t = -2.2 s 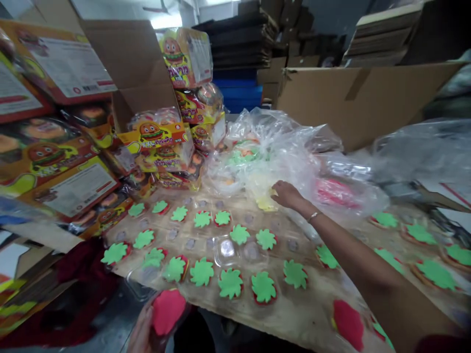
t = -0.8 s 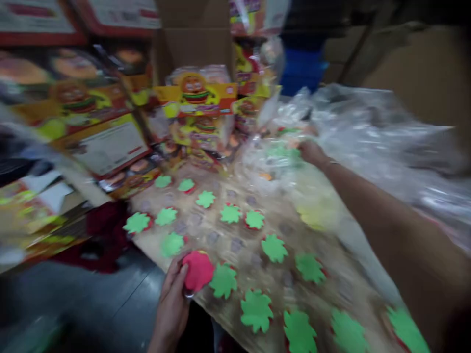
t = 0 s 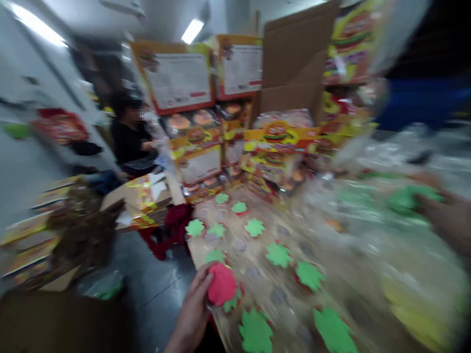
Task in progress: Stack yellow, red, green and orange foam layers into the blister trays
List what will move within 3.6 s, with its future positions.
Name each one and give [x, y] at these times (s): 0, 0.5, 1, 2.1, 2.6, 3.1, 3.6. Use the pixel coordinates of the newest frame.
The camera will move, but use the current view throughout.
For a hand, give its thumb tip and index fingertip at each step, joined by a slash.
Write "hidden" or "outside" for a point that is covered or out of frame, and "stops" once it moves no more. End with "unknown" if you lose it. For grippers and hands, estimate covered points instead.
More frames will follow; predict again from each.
clear blister tray with red foam stack: [221, 284] outside outside [227, 348] outside outside outside
green foam lettuce piece: hidden [365, 295] outside [228, 345] outside outside outside
orange foam disc: hidden hidden hidden hidden [333, 221] [405, 342] outside
left hand: [213, 274]/[215, 266] [276, 348]/[276, 327] outside/[286, 347] outside/[232, 309] outside/[230, 322] outside/[291, 347] outside

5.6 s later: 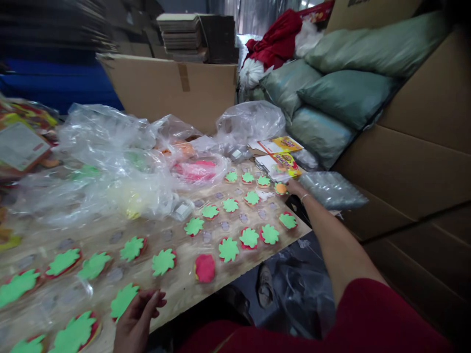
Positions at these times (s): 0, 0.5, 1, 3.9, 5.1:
clear blister tray with red foam stack: [281, 191] hidden hidden hidden [269, 192]
green foam lettuce piece: [280, 189] hidden hidden hidden [268, 190]
orange foam disc: [280, 188] hidden hidden hidden [270, 190]
plastic bag of yellow foam pieces: [132, 201] [132, 201] [132, 201] [119, 202] [87, 191]
left hand: [162, 293]/[160, 294] [100, 333]/[115, 333] outside unknown
right hand: [288, 188]/[287, 187] [268, 203]/[265, 193] [251, 201]/[246, 192] [132, 147]/[133, 151] [94, 232]/[89, 234]

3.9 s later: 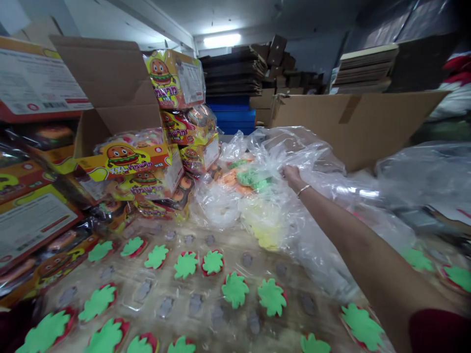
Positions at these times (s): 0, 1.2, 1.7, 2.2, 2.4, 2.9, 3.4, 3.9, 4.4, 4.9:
plastic bag of yellow foam pieces: [266, 221] [315, 225] [286, 218] [294, 209] [310, 187] [327, 187] [327, 196] stops
plastic bag of green foam pieces: [254, 178] [254, 178] [254, 178] [254, 178] [254, 178] [254, 178] [265, 186] [267, 180] [273, 182] [269, 185]
right hand: [283, 167]/[284, 171] [285, 267]/[278, 265] [278, 228]/[280, 207] [260, 205]/[260, 199] [298, 157]/[296, 157] [363, 140]/[353, 145] [286, 201]/[278, 195] [292, 173]/[289, 171] [303, 181]/[302, 179] [302, 187]/[301, 186]

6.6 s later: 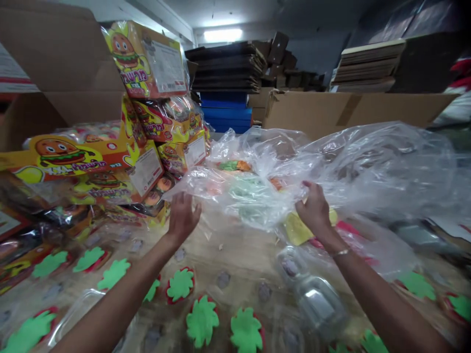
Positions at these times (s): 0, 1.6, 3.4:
plastic bag for orange foam discs: [228, 196] [218, 217] hidden
left hand: [199, 204]/[195, 191] [203, 189]/[203, 170] unknown

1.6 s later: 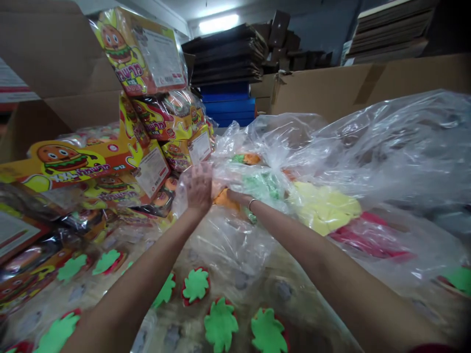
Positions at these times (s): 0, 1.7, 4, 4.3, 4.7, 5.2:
plastic bag for orange foam discs: [228, 216] hidden [217, 229] [213, 229] stops
orange foam disc: hidden hidden hidden [208, 224] [189, 348] [227, 316]
orange foam disc: hidden hidden hidden [263, 231] [292, 350] [271, 352]

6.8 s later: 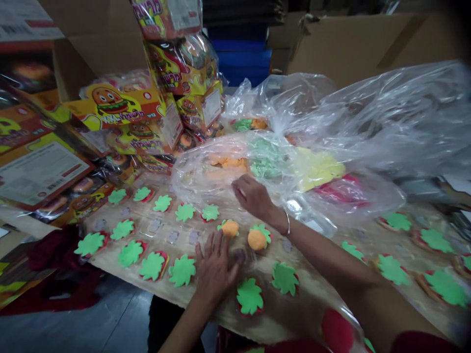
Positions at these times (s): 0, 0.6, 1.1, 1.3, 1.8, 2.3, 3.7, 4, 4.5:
orange foam disc: hidden hidden [231, 164] [224, 189] [227, 250] [239, 283] [259, 333] [256, 347] [233, 326]
orange foam disc: hidden hidden [233, 166] [226, 191] [230, 251] [242, 286] [263, 339] outside outside
left hand: [237, 260]/[229, 238] [228, 249]/[220, 234] [215, 232]/[208, 221] [218, 212]/[217, 204] [222, 252]/[221, 253] [232, 281]/[231, 281] [253, 320]/[256, 318] [251, 320]/[249, 322] [242, 326]/[227, 305]
right hand: [236, 188]/[232, 190] [233, 169]/[233, 171] [232, 162]/[235, 166] [224, 183]/[221, 180] [227, 260]/[222, 244] [241, 298]/[241, 281] outside outside outside/[272, 349]

